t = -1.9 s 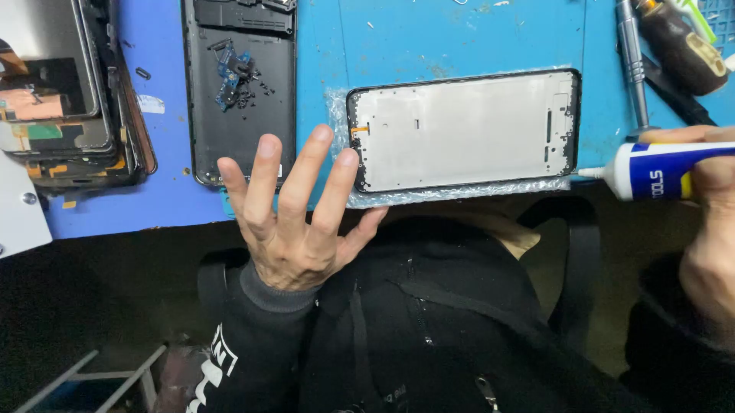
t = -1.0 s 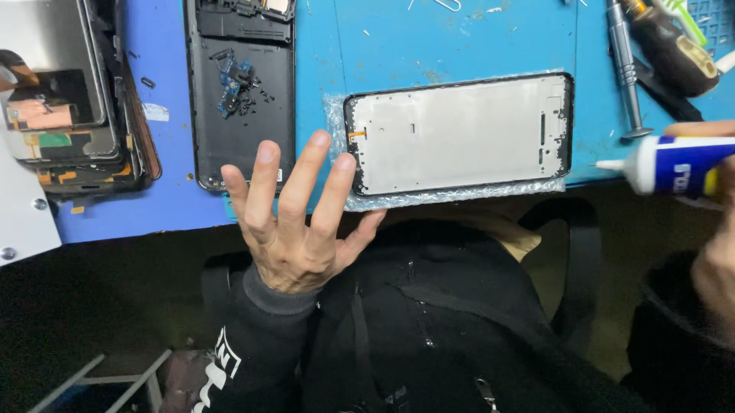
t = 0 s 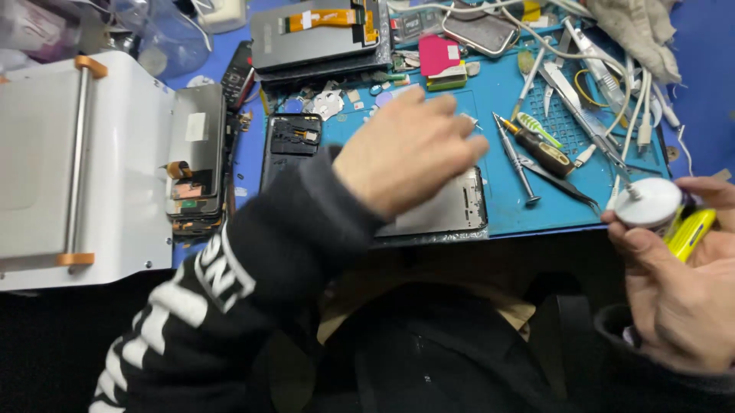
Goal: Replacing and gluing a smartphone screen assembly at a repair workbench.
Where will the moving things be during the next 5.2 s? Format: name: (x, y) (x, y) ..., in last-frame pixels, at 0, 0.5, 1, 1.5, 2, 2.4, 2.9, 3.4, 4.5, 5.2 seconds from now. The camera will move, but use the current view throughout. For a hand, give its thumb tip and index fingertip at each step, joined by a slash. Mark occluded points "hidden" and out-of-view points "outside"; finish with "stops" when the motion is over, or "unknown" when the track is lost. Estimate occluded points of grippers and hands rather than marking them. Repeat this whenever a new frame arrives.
blue, white and yellow glue tube: (663, 216) (635, 222) (557, 198) (479, 226) (477, 228) (477, 218) (470, 219) (479, 211) (472, 224) (475, 215)
small white glue cap with pin: (473, 123) (451, 139) (419, 164) (364, 205) (373, 209) (373, 206) (374, 203) (374, 199) (374, 207) (379, 202)
left hand: (462, 159)/(460, 153) (481, 115)/(483, 108) (398, 204)/(386, 169) (328, 219)/(370, 195) (340, 220)/(376, 202) (343, 215)/(373, 197) unknown
right hand: (634, 230)/(684, 188) (624, 234)/(640, 204) (514, 223)/(576, 161) (433, 251)/(499, 188) (433, 254)/(493, 190) (435, 247)/(491, 187) (426, 246)/(485, 185) (439, 241)/(491, 187) (428, 252)/(483, 192) (434, 242)/(493, 199)

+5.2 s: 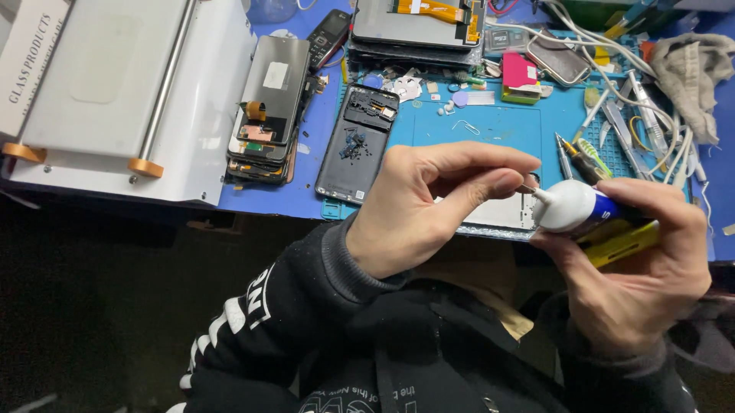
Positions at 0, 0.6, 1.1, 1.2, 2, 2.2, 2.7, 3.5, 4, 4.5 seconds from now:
blue, white and yellow glue tube: (593, 215) (591, 218) (521, 248) (507, 247) (511, 233) (510, 218) (513, 201) (464, 198) hidden hidden
small white glue cap with pin: (523, 184) (492, 215) (471, 237) (460, 236) (467, 218) (466, 207) hidden hidden hidden hidden
left hand: (504, 182)/(524, 170) (512, 259)/(482, 231) (455, 231)/(467, 240) (450, 240)/(461, 230) (462, 222)/(464, 207) (458, 208)/(463, 200) (462, 185)/(466, 155) (385, 196)/(400, 164) unknown
right hand: (536, 236)/(619, 201) (541, 230)/(612, 189) (491, 264)/(533, 224) (482, 267)/(512, 221) (476, 251)/(512, 202) (477, 239)/(511, 189) (478, 226)/(503, 173) (479, 237)/(494, 159) (542, 207)/(544, 173) (570, 201)/(573, 169)

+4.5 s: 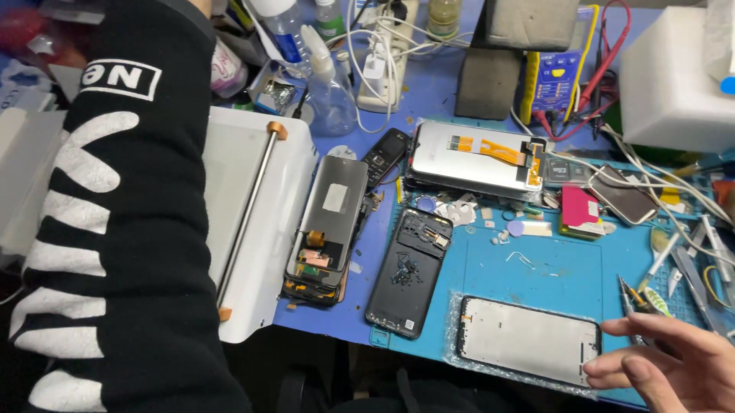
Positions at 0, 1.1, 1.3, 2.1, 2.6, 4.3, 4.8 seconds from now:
left hand: (122, 53)/(122, 40) (124, 259)/(123, 254) (138, 299)/(136, 296) unknown
right hand: (635, 347)/(640, 310) (637, 336)/(644, 306) (636, 345)/(646, 314) (681, 405)/(672, 378) outside unknown

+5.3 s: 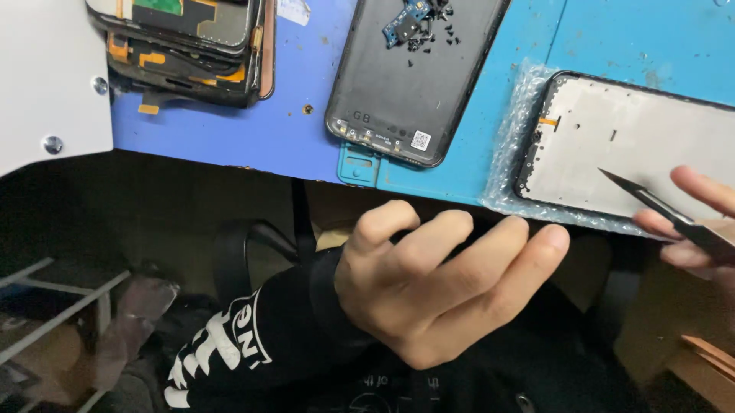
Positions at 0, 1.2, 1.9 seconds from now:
metal scalpel: (680, 221) (589, 208) (589, 209)
left hand: (507, 264)/(560, 236) (476, 236)/(459, 235) (472, 238)/(462, 232)
right hand: (687, 253)/(693, 195) (624, 249)/(609, 228) (632, 257)/(616, 231)

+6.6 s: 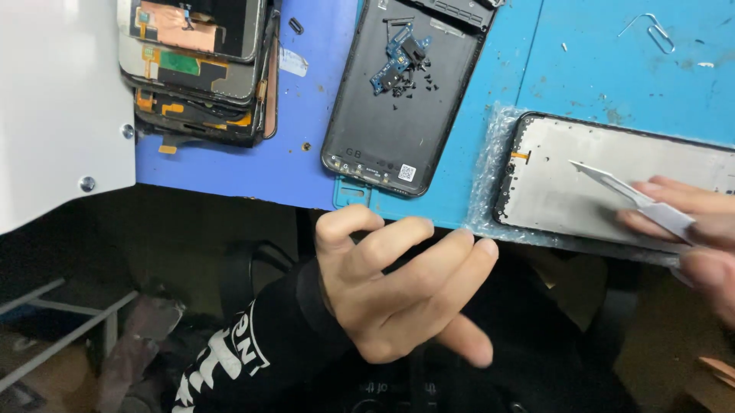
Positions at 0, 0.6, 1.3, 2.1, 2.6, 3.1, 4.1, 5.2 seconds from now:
metal scalpel: hidden (605, 213) (605, 207) (609, 190) (606, 198) (604, 195) (610, 186) hidden
left hand: (497, 324)/(488, 244) (471, 327)/(465, 240) (471, 319)/(464, 239) (469, 323)/(465, 241) (470, 325)/(465, 241) (473, 327)/(477, 237) (485, 317)/(501, 226) (567, 349)/(568, 277)

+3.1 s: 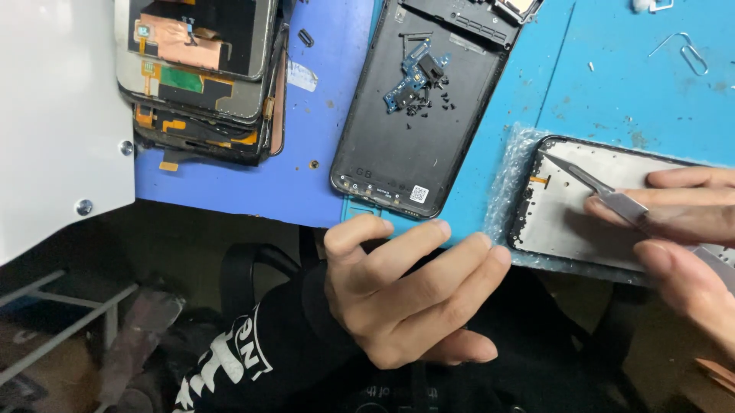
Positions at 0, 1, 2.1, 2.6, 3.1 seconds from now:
metal scalpel: (622, 205) (629, 197) hidden hidden outside
left hand: (488, 349)/(492, 252) (502, 341)/(519, 243) (588, 376)/(592, 302) (600, 391)/(622, 396) (507, 336)/(509, 319)
right hand: (649, 250)/(616, 208) (660, 239)/(643, 199) unknown

